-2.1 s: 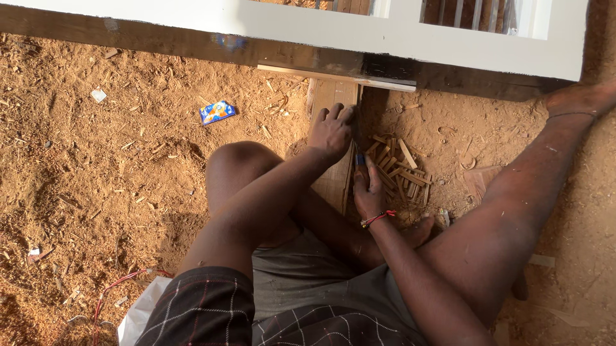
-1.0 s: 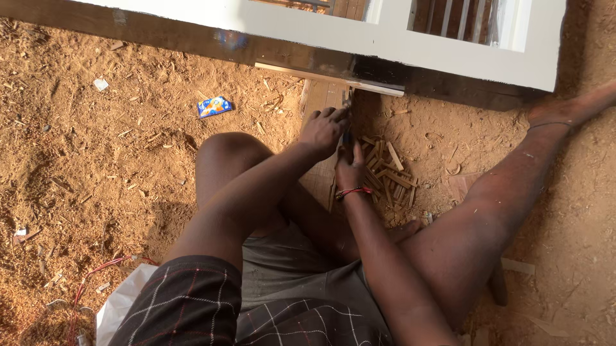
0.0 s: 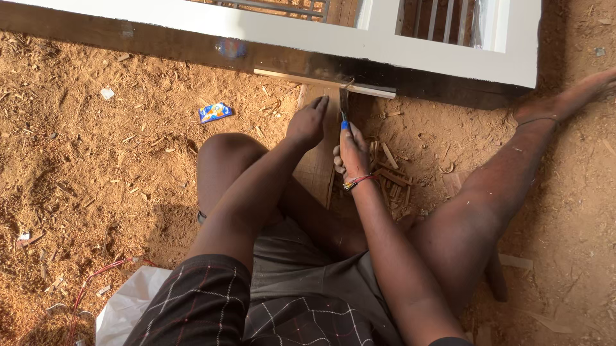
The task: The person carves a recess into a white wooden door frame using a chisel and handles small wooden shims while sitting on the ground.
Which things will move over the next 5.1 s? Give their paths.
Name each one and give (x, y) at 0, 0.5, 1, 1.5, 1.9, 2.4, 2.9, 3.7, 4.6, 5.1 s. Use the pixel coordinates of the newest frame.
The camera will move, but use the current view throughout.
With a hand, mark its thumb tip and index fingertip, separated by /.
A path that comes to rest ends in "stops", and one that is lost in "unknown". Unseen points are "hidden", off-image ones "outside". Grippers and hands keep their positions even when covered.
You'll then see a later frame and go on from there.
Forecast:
chisel with wooden handle and blue collar: (346, 126) (379, 142) (360, 147) (372, 144) (365, 139) (363, 138) (360, 141) (358, 144) (348, 154) (343, 149)
thin wooden shim: (339, 105) (343, 103) (348, 99) (352, 106) (349, 116) (335, 99) (337, 97) (343, 101) stops
left hand: (318, 118)/(326, 95) (338, 112)/(329, 104) (347, 102)/(346, 94) (345, 100)/(347, 86) (338, 101)/(338, 103) (323, 97)/(321, 97) (331, 106)/(330, 100) (331, 116)/(333, 114) (332, 118)/(340, 106) (326, 112)/(343, 109)
right hand: (348, 132)/(346, 122) (374, 150)/(378, 139) (353, 161)/(363, 145) (364, 158)/(373, 143) (359, 151)/(365, 137) (357, 151)/(366, 137) (354, 154)/(361, 139) (354, 157)/(358, 143) (344, 170)/(353, 150) (339, 162)/(347, 145)

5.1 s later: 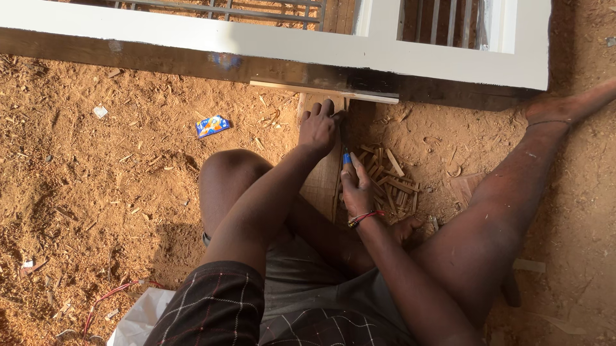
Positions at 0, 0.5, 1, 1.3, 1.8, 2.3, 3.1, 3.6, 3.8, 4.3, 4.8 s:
chisel with wooden handle and blue collar: (346, 159) (346, 154) (346, 146) (340, 133) (378, 136) (398, 142) (416, 132) (400, 131) (404, 127) (422, 133) (401, 139)
thin wooden shim: (345, 109) (346, 108) (342, 110) (344, 108) (349, 104) (378, 120) (384, 157) (375, 144) (361, 135) (351, 130) (348, 118)
left hand: (327, 122)/(343, 118) (336, 121)/(343, 111) (337, 125)/(345, 102) (337, 130)/(336, 104) (348, 125)/(336, 110) (358, 128)/(362, 124) (368, 160)/(372, 160) (362, 155)/(367, 153) (351, 143)/(362, 145) (343, 130)/(355, 127) (347, 127)/(349, 123)
right hand: (343, 173)/(351, 154) (343, 168)/(350, 152) (341, 157)/(348, 141) (339, 139)/(341, 125) (382, 147)/(379, 132) (396, 148)/(397, 136) (383, 155)/(388, 153) (372, 152)/(372, 154) (383, 148)/(376, 153) (395, 152)/(396, 154) (378, 161)/(378, 159)

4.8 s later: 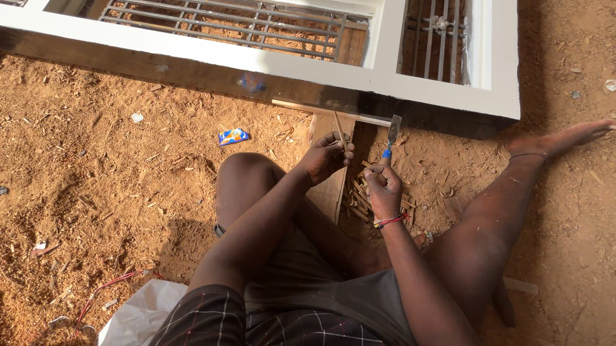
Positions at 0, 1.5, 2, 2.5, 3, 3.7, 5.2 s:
chisel with wooden handle and blue collar: (387, 154) (476, 183) (455, 172) (448, 171) (445, 167) (446, 159) (427, 168)
thin wooden shim: (341, 132) (343, 160) (347, 159) (366, 181) (406, 173) stops
left hand: (342, 143)/(343, 139) (343, 150)/(349, 155) (344, 150)/(346, 155) (351, 172)/(351, 174) (390, 168)/(393, 159) (377, 188)/(383, 185) (365, 178)/(364, 173)
right hand: (367, 173)/(367, 171) (456, 189)/(459, 190) (437, 181)/(440, 179) (433, 175)/(436, 175) (428, 171)/(431, 170) (429, 165)/(432, 164) (413, 173)/(416, 172)

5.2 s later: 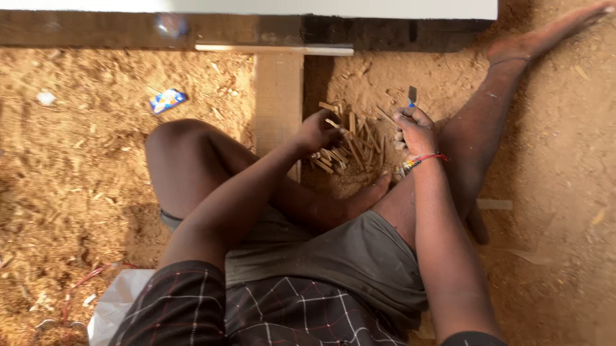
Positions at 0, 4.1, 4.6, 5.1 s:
chisel with wooden handle and blue collar: (411, 107) (397, 115) (402, 119) (405, 116)
short wooden shim: (333, 124) hidden hidden (283, 105)
right hand: (396, 115)/(399, 113) (372, 126)/(374, 125) (376, 125)/(377, 124) (381, 126)/(382, 126)

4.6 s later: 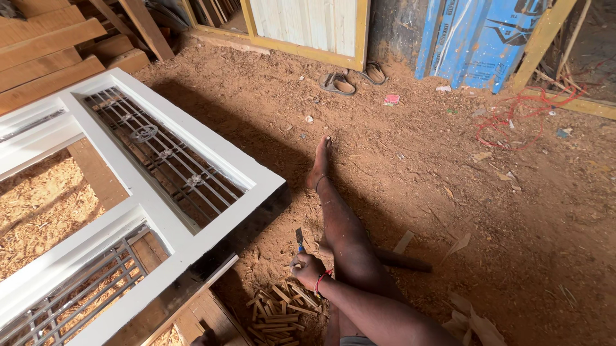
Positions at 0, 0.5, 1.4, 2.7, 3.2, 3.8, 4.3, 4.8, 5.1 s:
chisel with wooden handle and blue collar: (302, 250) (303, 246) (284, 257) (271, 293) (273, 299) (266, 299) (264, 300) (260, 291) (258, 289)
short wooden shim: hidden (210, 322) (223, 275) stops
right hand: (291, 268)/(291, 267) (295, 266)/(296, 265) (291, 267)/(286, 269) (281, 302)/(279, 296) (284, 317)/(277, 294) (285, 322)/(282, 320) (281, 324)/(277, 322) (280, 314)/(283, 317) (274, 310)/(282, 315)

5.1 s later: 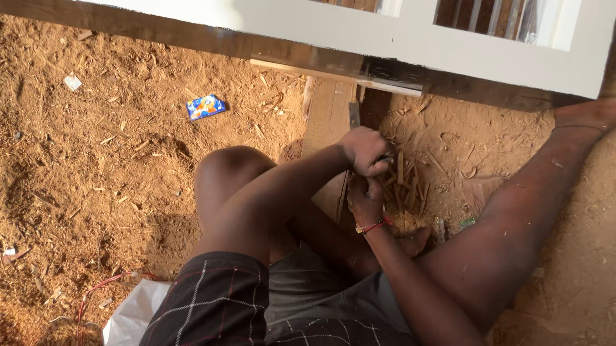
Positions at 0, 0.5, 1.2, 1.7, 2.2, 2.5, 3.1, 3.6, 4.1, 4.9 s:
chisel with wooden handle and blue collar: (358, 142) (365, 133) (361, 132) (357, 144) (370, 154) (363, 142) (355, 131) (362, 120) (366, 111) (352, 109)
short wooden shim: (359, 95) (359, 95) (359, 95) (359, 95) (351, 121) (344, 121) (341, 135) (353, 124) stops
left hand: (382, 166)/(377, 158) (388, 153)/(381, 143) (384, 154)/(379, 149) (332, 65)/(328, 40) (340, 134)/(351, 109) (348, 126)/(349, 122) (343, 131)/(346, 126) (351, 129)/(353, 125) (351, 120)/(349, 117) (351, 116)/(346, 111)
right hand: (353, 177)/(354, 189) (356, 168)/(356, 167) (346, 172)/(358, 154) (356, 161)/(360, 140) (401, 161)/(381, 159) (422, 127)/(376, 122) (385, 87)/(383, 109) (380, 84)/(377, 106) (402, 77)/(393, 100) (375, 73)/(372, 96)

